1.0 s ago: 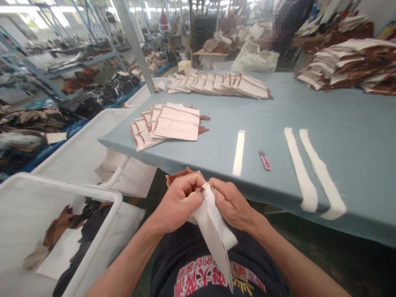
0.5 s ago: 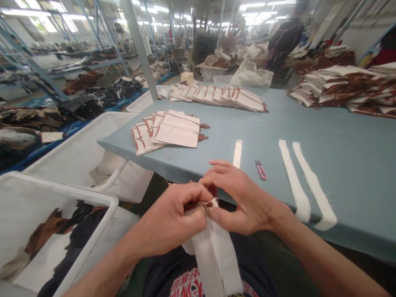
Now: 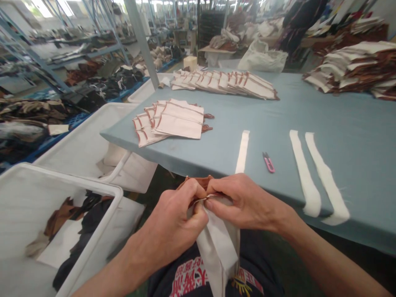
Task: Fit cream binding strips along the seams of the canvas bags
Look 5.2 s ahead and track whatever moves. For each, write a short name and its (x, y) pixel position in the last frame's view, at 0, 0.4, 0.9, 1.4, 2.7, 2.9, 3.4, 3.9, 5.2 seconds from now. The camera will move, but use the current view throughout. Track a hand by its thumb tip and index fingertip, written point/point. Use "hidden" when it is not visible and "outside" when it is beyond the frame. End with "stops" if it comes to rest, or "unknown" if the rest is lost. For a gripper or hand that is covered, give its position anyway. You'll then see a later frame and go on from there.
cream canvas bag with brown lining: (217, 235) (224, 231) (231, 238) (222, 244) (246, 234) (250, 232) (247, 237) (223, 223) (212, 211)
left hand: (195, 203)/(202, 207) (203, 206)/(216, 207) (212, 213)/(227, 218) (212, 206)/(197, 222) (242, 200)/(226, 220) (240, 196)/(224, 218) (242, 196)/(220, 214) (230, 196)/(205, 211) (210, 216)/(182, 233)
right hand: (210, 201)/(219, 206) (213, 207)/(225, 211) (224, 209)/(228, 213) (219, 220)/(231, 226) (245, 210)/(254, 220) (247, 204)/(259, 218) (243, 207)/(247, 223) (228, 194)/(227, 202) (241, 209)/(240, 217)

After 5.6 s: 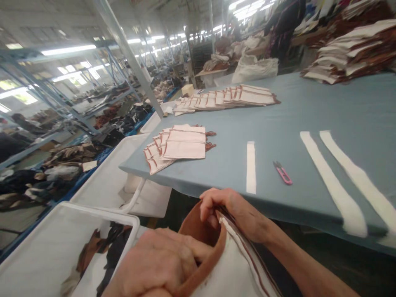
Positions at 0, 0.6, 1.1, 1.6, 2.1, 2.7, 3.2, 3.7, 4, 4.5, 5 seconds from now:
cream canvas bag with brown lining: (224, 262) (208, 280) (213, 277) (222, 273) (215, 281) (217, 283) (227, 268) (230, 262) (226, 270) (222, 285) (228, 276)
left hand: outside (191, 249)/(199, 237) (206, 231)/(212, 244) (206, 231)/(211, 246) (216, 261)/(203, 265) (201, 247)/(199, 261) (208, 228)/(209, 241) (213, 237)/(224, 234) (209, 242)/(219, 237) (212, 249)/(204, 258) (229, 242)/(206, 256)
right hand: (226, 194)/(203, 224) (198, 259)/(219, 258) (217, 230)/(231, 241) (219, 230)/(226, 238) (215, 249)/(226, 252) (221, 246)/(226, 253) (225, 232)/(230, 238) (223, 236)/(230, 237) (230, 247)/(237, 250) (228, 250)/(231, 257) (233, 242)/(234, 247)

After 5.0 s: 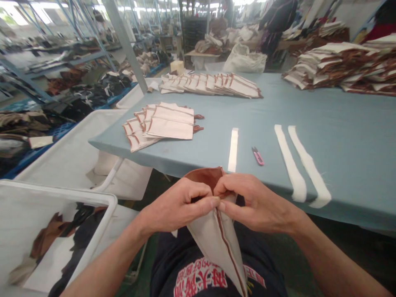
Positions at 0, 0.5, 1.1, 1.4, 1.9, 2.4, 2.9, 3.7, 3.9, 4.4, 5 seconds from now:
cream canvas bag with brown lining: (215, 227) (210, 214) (198, 215) (204, 226) (225, 231) (222, 229) (214, 235) (206, 227) (209, 225) (212, 224) (212, 222)
left hand: (218, 200)/(197, 213) (199, 193)/(167, 212) (168, 186)/(156, 207) (176, 189)/(185, 191) (215, 199)/(212, 210) (215, 198)/(211, 209) (212, 204)/(206, 213) (208, 194)/(204, 208) (208, 195)/(208, 208) (210, 196)/(208, 203) (209, 195)/(209, 208)
right hand: (220, 202)/(221, 206) (222, 199)/(222, 195) (216, 193)/(230, 198) (212, 198)/(228, 203) (216, 195)/(227, 200) (214, 201)/(226, 203) (211, 202)/(220, 207) (212, 192)/(216, 202) (219, 190)/(219, 201) (215, 193)/(218, 201) (221, 191)/(219, 200)

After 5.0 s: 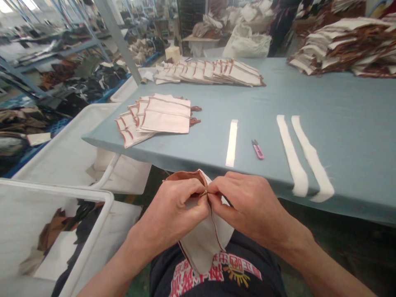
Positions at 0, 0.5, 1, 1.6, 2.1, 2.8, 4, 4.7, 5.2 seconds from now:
cream canvas bag with brown lining: (204, 224) (204, 220) (204, 211) (204, 212) (204, 216) (208, 219) (204, 225) (215, 226) (204, 237)
left hand: (201, 196)/(201, 210) (206, 191)/(202, 200) (200, 185)/(200, 196) (199, 193)/(204, 201) (206, 196)/(200, 204) (193, 192)/(194, 204) (202, 195)/(197, 207) (194, 193)/(191, 199) (191, 197)/(192, 204)
right hand: (214, 191)/(213, 200) (207, 190)/(211, 197) (211, 185)/(212, 192) (213, 190)/(216, 197) (212, 191)/(214, 200) (204, 188)/(202, 198) (214, 188)/(214, 197) (212, 194)/(213, 194) (202, 198)/(205, 202)

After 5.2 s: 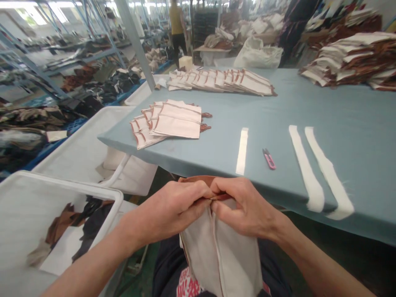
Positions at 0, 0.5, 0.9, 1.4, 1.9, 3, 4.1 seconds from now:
cream canvas bag with brown lining: (220, 243) (208, 240) (212, 241) (221, 236) (225, 236) (231, 226) (241, 236)
left hand: (206, 201)/(207, 208) (198, 209)/(205, 211) (196, 211)/(207, 218) (213, 201)/(203, 210) (230, 211)/(210, 212) (211, 215)/(193, 228) (227, 201)/(227, 210)
right hand: (217, 203)/(220, 208) (210, 214)/(213, 212) (213, 216)/(215, 214) (226, 208)/(225, 212) (226, 207)/(227, 213) (240, 190)/(244, 205) (242, 191)/(245, 202)

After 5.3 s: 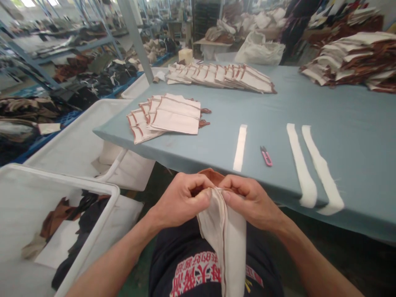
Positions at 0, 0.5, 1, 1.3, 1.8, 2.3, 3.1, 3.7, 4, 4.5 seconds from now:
cream canvas bag with brown lining: (223, 229) (222, 232) (226, 235) (222, 234) (219, 233) (211, 233) (218, 244) (218, 242) (214, 238) (212, 236)
left hand: (207, 194)/(212, 204) (213, 200)/(212, 215) (216, 208)/(216, 216) (212, 209)/(219, 216) (204, 199)/(210, 203) (199, 192)/(203, 205) (221, 215)/(208, 213) (204, 204)/(208, 214) (202, 196)/(206, 207) (202, 206)/(212, 204)
right hand: (216, 193)/(221, 202) (224, 203)/(235, 213) (224, 202)/(236, 212) (226, 204)/(231, 210) (217, 197)/(215, 201) (212, 191)/(217, 201) (208, 204)/(226, 208) (220, 204)/(228, 210) (219, 198)/(221, 205) (214, 207)/(218, 211)

